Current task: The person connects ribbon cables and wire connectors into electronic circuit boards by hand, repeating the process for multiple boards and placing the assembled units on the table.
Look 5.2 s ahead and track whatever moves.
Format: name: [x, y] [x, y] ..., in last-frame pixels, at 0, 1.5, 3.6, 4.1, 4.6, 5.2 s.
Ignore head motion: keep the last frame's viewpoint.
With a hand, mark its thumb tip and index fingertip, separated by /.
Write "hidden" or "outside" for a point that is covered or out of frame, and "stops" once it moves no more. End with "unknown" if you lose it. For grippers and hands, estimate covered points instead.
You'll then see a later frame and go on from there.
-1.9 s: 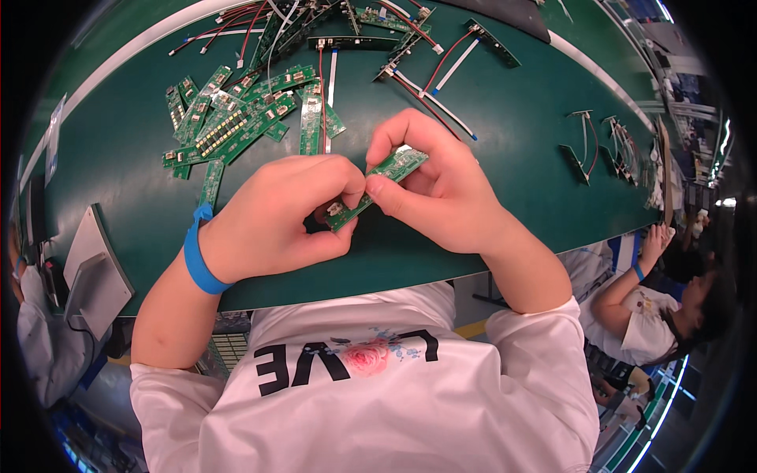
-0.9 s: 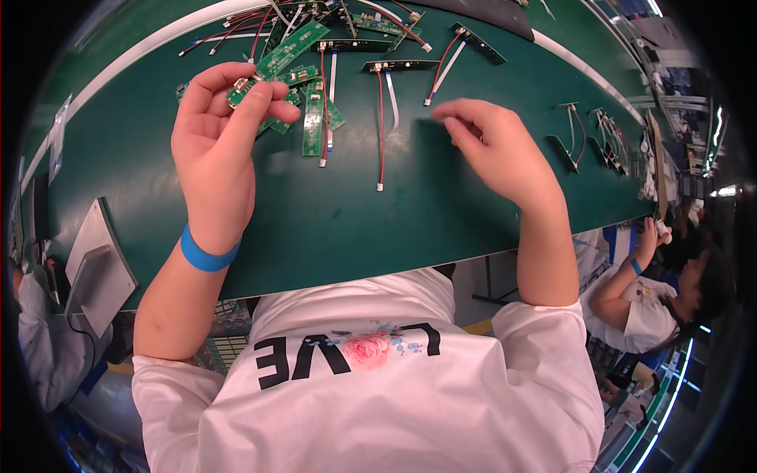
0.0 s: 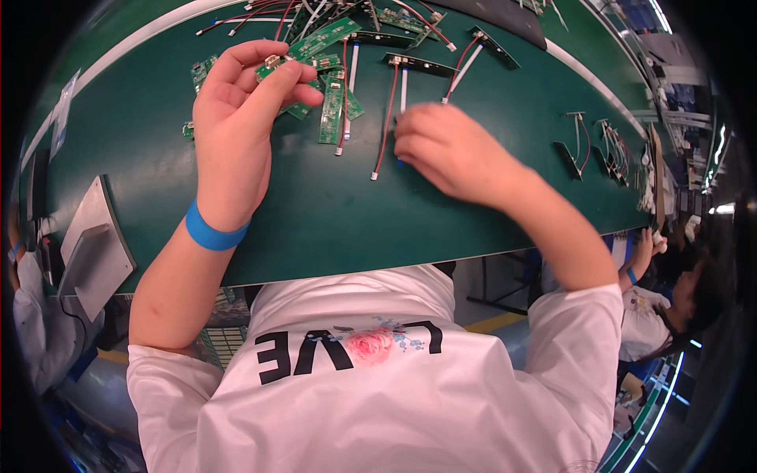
green circuit board: [307, 48] [324, 53] [384, 117] [384, 132] stops
circuit board with ribbon cable and red wire: [419, 65] hidden [443, 125] [432, 138] stops
left hand: [290, 69]/[292, 44] [306, 69]/[303, 47] [349, 125]/[357, 110] [355, 132]/[369, 114] [358, 135]/[370, 117] [361, 136]/[369, 120]
right hand: [415, 160]/[410, 151] [364, 193]/[344, 191] [414, 132]/[418, 125] [405, 143]/[406, 140] [403, 135]/[404, 131] [401, 137]/[403, 136]

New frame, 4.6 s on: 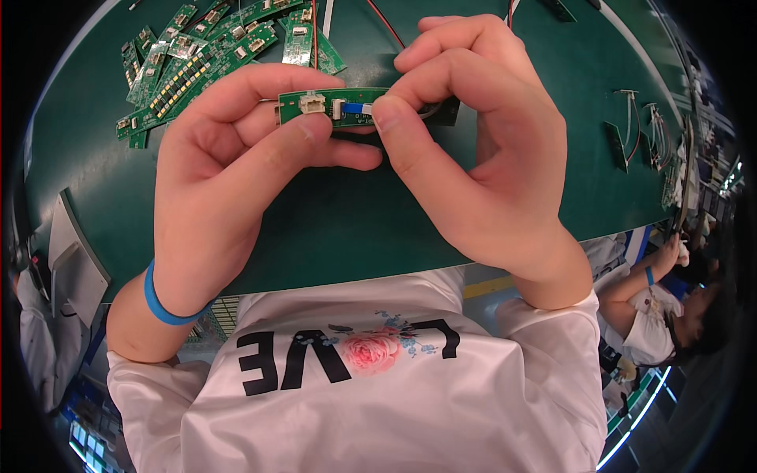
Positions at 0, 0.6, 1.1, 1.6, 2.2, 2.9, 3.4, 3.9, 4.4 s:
green circuit board: [361, 106] [360, 105] [360, 105] [355, 101] [349, 101] [330, 108] [306, 60] [241, 49] [276, 51]
circuit board with ribbon cable and red wire: [445, 112] [444, 109] [442, 108] hidden hidden hidden [408, 105] [349, 94] [348, 181]
left hand: [308, 121]/[336, 81] [313, 120]/[337, 85] [311, 123]/[334, 85] [313, 130]/[338, 83] [324, 130]/[334, 82] [326, 130]/[321, 97] [296, 83]/[296, 33] [196, 61]/[208, 15] [236, 69]/[253, 23]
right hand: [392, 109]/[394, 104] [389, 114]/[391, 113] [383, 116]/[390, 115] [392, 104]/[393, 107] [390, 109]/[392, 107] [371, 118]/[383, 103] [356, 45]/[396, 50] [485, 39]/outside [293, 23]/[299, 29]

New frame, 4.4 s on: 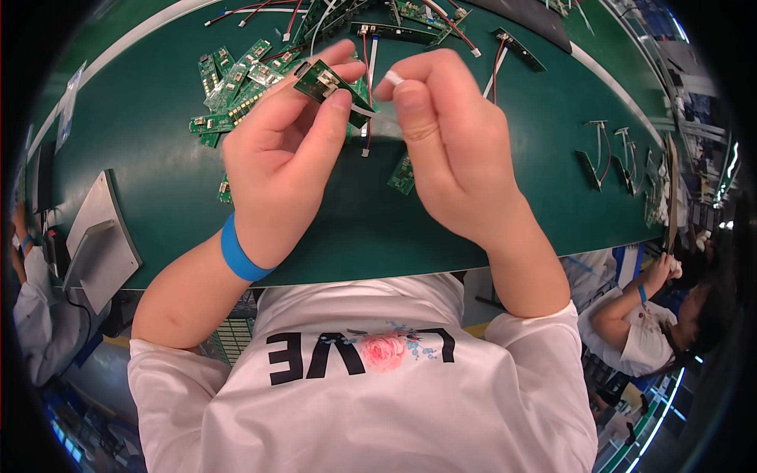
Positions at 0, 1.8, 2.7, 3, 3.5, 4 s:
green circuit board: [335, 93] [584, 124] stops
circuit board with ribbon cable and red wire: [403, 173] [583, 182] stops
green circuit board: hidden [342, 96] [405, 202] [401, 191] [421, 199] [420, 207]
left hand: [341, 98]/[354, 73] [337, 110]/[331, 88] [376, 209]/[392, 190] [373, 221]/[382, 202] [392, 218]/[402, 195] [391, 225]/[406, 206]
right hand: [395, 84]/[386, 85] [476, 97]/[492, 88] [415, 187]/[402, 156] [444, 154]/[435, 128] [461, 16]/outside [442, 18]/[419, 14]

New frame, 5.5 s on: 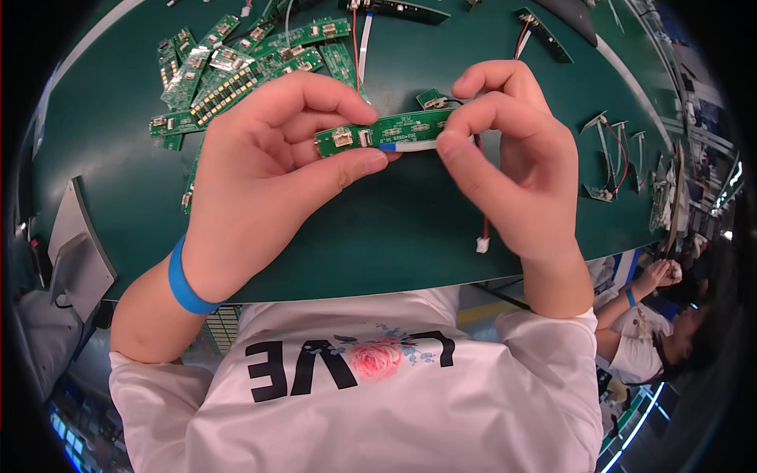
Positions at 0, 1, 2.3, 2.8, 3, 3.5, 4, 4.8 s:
green circuit board: [388, 131] [408, 133] [417, 137] [395, 118] [385, 113] [320, 67] [324, 111] [360, 141]
circuit board with ribbon cable and red wire: [433, 101] [446, 105] [477, 157] [472, 166] [475, 145] [421, 164] [407, 207] [402, 189]
left hand: [357, 160]/[362, 110] [363, 162]/[375, 106] [366, 155]/[374, 110] [354, 117]/[373, 91] [338, 112]/[356, 83] [298, 69]/[318, 56] [349, 121]/[354, 48] [342, 144]/[376, 98]
right hand: [452, 148]/[455, 142] [447, 148]/[447, 142] [429, 143]/[431, 136] [403, 152]/[409, 139] [422, 144]/[416, 118] [452, 149]/[453, 134] [419, 145]/[407, 141] [418, 176]/[411, 152]

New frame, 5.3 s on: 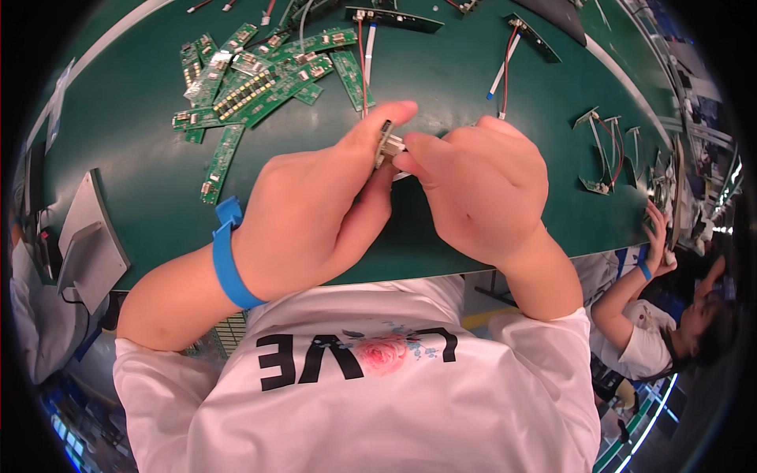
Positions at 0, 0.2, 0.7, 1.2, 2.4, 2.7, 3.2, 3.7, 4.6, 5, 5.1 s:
green circuit board: [384, 144] [489, 146] [594, 106] stops
circuit board with ribbon cable and red wire: [488, 179] [511, 184] [598, 154] stops
green circuit board: [351, 78] [351, 78] [351, 78] [380, 68] [415, 162] [406, 169] [417, 162] [417, 167] [379, 85] [373, 77] [371, 76]
circuit board with ribbon cable and red wire: [533, 38] [533, 38] [533, 38] [533, 38] [533, 38] [533, 38] [542, 42] [540, 146] [455, 203] [449, 210] [444, 212]
left hand: [371, 178]/[399, 133] [377, 164]/[394, 113] [347, 120]/[349, 95] [298, 86]/[301, 44] [364, 204]/[367, 194] [360, 205]/[359, 187] [371, 191]/[397, 151] [377, 193]/[405, 154] [362, 121]/[367, 73] [361, 110]/[361, 65] [360, 109]/[360, 63]
right hand: [417, 172]/[408, 158] [529, 127]/[528, 127] [509, 79]/[523, 71] [399, 80]/[416, 66] [423, 156]/[430, 153] [440, 140]/[436, 141] [527, 46]/[519, 41] [509, 65]/[512, 70] [473, 147]/[444, 122] [471, 150]/[464, 110] [454, 190]/[459, 118]

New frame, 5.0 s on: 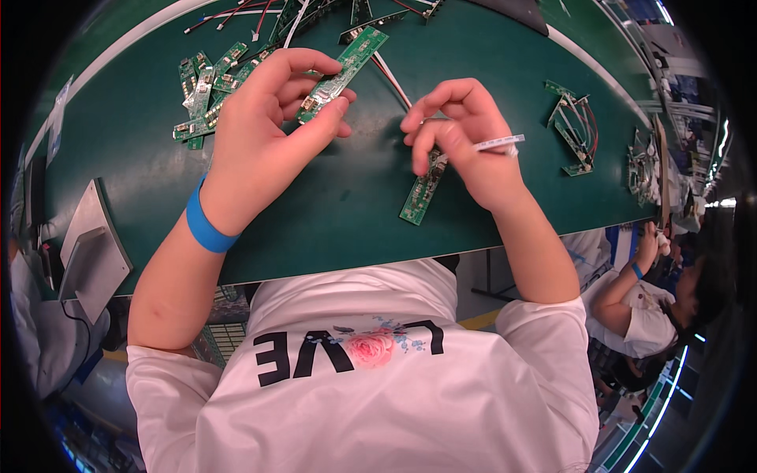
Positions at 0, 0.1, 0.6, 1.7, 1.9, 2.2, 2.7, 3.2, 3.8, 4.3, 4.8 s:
green circuit board: [343, 74] [342, 74] [343, 75] [336, 83] [334, 79] [331, 77] [354, 96] [355, 106] [376, 138] stops
circuit board with ribbon cable and red wire: [423, 189] [418, 189] [424, 189] [437, 111] [454, 106] [455, 100] [426, 111] [455, 112] [404, 98] stops
left hand: [337, 107]/[335, 69] [336, 105]/[335, 68] [340, 106]/[338, 66] [325, 107]/[328, 73] [318, 105]/[319, 69] [317, 104]/[318, 66] [341, 123]/[345, 85] [340, 127]/[345, 92] [364, 152]/[377, 119] [368, 148]/[376, 127] [367, 147]/[379, 126]
right hand: [435, 132]/[427, 99] [424, 168]/[423, 106] [467, 188]/[456, 152] [507, 61]/[476, 43] [536, 62]/[501, 38] [527, 67]/[500, 57] [480, 97]/[461, 99] [494, 105]/[481, 111] [421, 156]/[422, 148] [417, 154]/[419, 145] [415, 151]/[417, 144]

